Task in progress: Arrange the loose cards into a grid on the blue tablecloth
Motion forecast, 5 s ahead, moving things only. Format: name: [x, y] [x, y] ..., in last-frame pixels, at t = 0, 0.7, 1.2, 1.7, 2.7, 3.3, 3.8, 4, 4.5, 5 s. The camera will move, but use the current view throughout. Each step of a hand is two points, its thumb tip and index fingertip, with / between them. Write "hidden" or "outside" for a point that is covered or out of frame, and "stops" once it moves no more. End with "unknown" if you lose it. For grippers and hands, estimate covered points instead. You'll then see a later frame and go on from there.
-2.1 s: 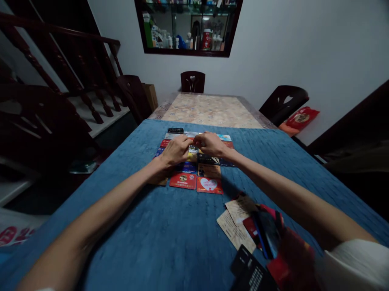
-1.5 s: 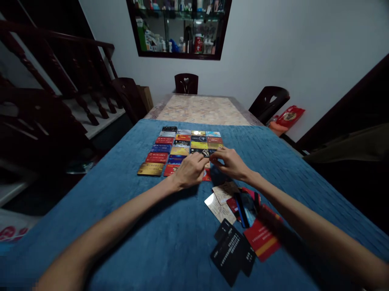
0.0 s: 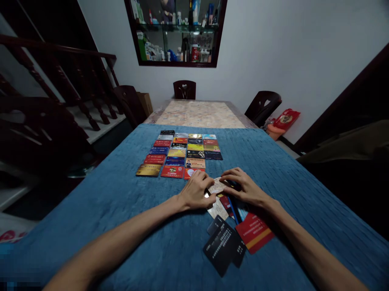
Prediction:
beige card with gold lettering: [217, 186] [220, 178] [219, 176] [218, 177] [218, 174] [218, 173] [218, 175] [218, 175] [217, 174] [222, 175]
left hand: [214, 194]/[213, 187] [210, 181]/[215, 180] [206, 181]/[214, 169] [205, 181]/[215, 175] [203, 177]/[212, 171] [206, 179]/[212, 167] [209, 181]/[214, 166] [208, 181]/[214, 167] [209, 181]/[213, 168] [212, 182]/[216, 172]
right hand: [222, 189]/[218, 182] [228, 177]/[223, 175] [230, 177]/[223, 170] [228, 177]/[224, 173] [226, 178]/[223, 168] [227, 178]/[223, 165] [228, 180]/[223, 165] [228, 180]/[223, 165] [228, 180]/[224, 166] [230, 181]/[226, 167]

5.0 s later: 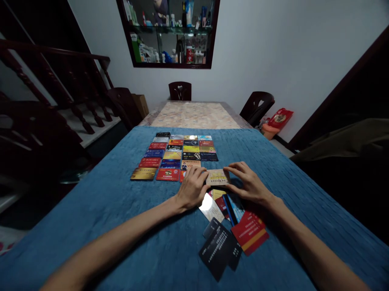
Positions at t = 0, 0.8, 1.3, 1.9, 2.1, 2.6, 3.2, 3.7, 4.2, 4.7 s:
beige card with gold lettering: [217, 177] [213, 163] stops
blue picture card: [233, 209] [233, 209] [233, 209] [233, 209] [233, 209] [233, 209] [233, 209] [234, 207] [233, 199] [234, 197]
left hand: [208, 184]/[211, 175] [206, 169]/[208, 164] [205, 170]/[206, 168] [205, 169]/[206, 169] [205, 170]/[206, 169] [206, 170]/[208, 170] [228, 198]/[241, 199] [228, 205]/[238, 207] [224, 202]/[229, 195] [225, 203]/[224, 196]
right hand: [226, 182]/[221, 169] [221, 169]/[218, 160] [220, 171]/[217, 164] [219, 171]/[217, 165] [219, 170]/[217, 165] [219, 169]/[216, 166] [223, 168]/[219, 166] [228, 177]/[224, 177] [229, 182]/[224, 181] [230, 181]/[225, 181]

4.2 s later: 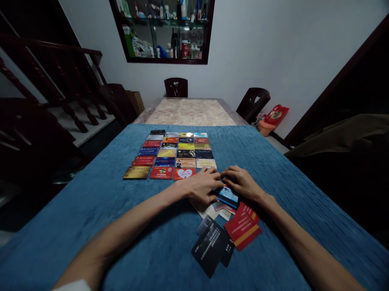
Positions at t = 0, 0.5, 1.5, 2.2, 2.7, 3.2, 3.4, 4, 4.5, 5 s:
blue picture card: [228, 196] [229, 194] [225, 182] [222, 175] [222, 177] [224, 177] [223, 172] [223, 164] [221, 164] [220, 165]
left hand: [218, 199]/[222, 192] [218, 200]/[218, 193] [218, 178]/[214, 185] [206, 175]/[213, 178] [208, 177]/[214, 179] [209, 179]/[215, 180] [208, 173]/[214, 174] [208, 164]/[214, 163] [207, 164]/[213, 159] [207, 165]/[214, 157]
right hand: [223, 179]/[219, 179] [224, 178]/[219, 178] [231, 175]/[227, 177] [232, 178]/[228, 179] [231, 179]/[228, 180] [232, 179]/[229, 180] [232, 175]/[228, 174] [233, 168]/[230, 160] [229, 170]/[228, 159] [227, 170]/[226, 158]

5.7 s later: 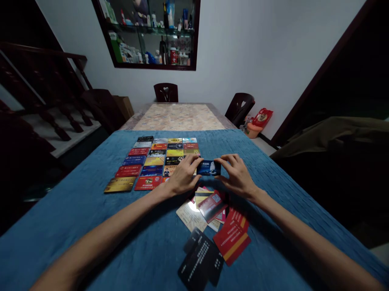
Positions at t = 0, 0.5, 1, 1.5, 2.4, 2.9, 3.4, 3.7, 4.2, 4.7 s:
blue picture card: [208, 168] [208, 158] [206, 141] stops
left hand: [199, 175]/[206, 161] [201, 164]/[204, 154] [202, 147]/[202, 141] [201, 143]/[201, 139] [200, 143]/[200, 141] [200, 146]/[203, 143] [205, 178]/[209, 174] [204, 189]/[207, 184] [212, 207]/[210, 193] [219, 231]/[210, 202]
right hand: [215, 174]/[213, 161] [215, 163]/[211, 152] [212, 146]/[209, 139] [210, 143]/[208, 138] [209, 143]/[206, 140] [213, 146]/[210, 142] [212, 165]/[209, 163] [210, 181]/[207, 181] [211, 193]/[207, 192] [211, 195]/[208, 195]

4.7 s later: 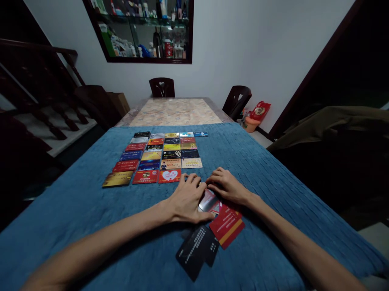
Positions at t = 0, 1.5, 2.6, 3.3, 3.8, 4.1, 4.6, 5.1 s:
dark red card with QR code: [208, 201] [209, 187] [201, 181] [200, 173] [199, 169] [196, 168] [194, 171] [194, 174]
left hand: [215, 219]/[206, 193] [197, 193]/[199, 197] [187, 182]/[199, 178] [187, 172]/[198, 170] [186, 167]/[195, 160] [187, 173]/[194, 161] [185, 176]/[190, 166] [185, 180]/[187, 175]
right hand: [207, 186]/[205, 186] [215, 186]/[209, 188] [213, 182]/[204, 174] [212, 178]/[205, 166] [208, 174]/[203, 160] [205, 175]/[201, 160] [201, 176]/[197, 164] [201, 180]/[198, 171]

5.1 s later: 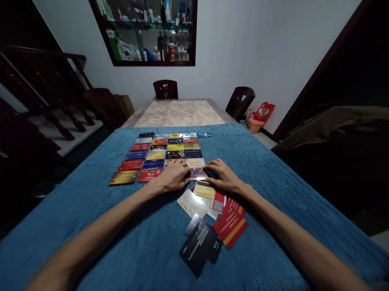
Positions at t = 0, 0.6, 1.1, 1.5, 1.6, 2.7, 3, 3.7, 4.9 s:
yellow card with black stripe: [205, 190] [205, 190] [205, 190] [205, 190] [205, 190] [207, 195] [206, 196] [197, 196] [199, 179]
left hand: [189, 179]/[191, 175] [190, 180]/[191, 176] [189, 179]/[190, 178] [189, 179]/[190, 177] [190, 178]/[191, 177] [203, 199]/[202, 191] [201, 202]/[199, 195] [191, 197]/[190, 192] [188, 182]/[190, 184]
right hand: [204, 179]/[201, 170] [204, 180]/[201, 171] [204, 180]/[201, 172] [205, 178]/[203, 172] [207, 177]/[206, 175] [210, 190]/[207, 186] [210, 192]/[207, 187] [209, 195]/[205, 187] [212, 177]/[209, 178]

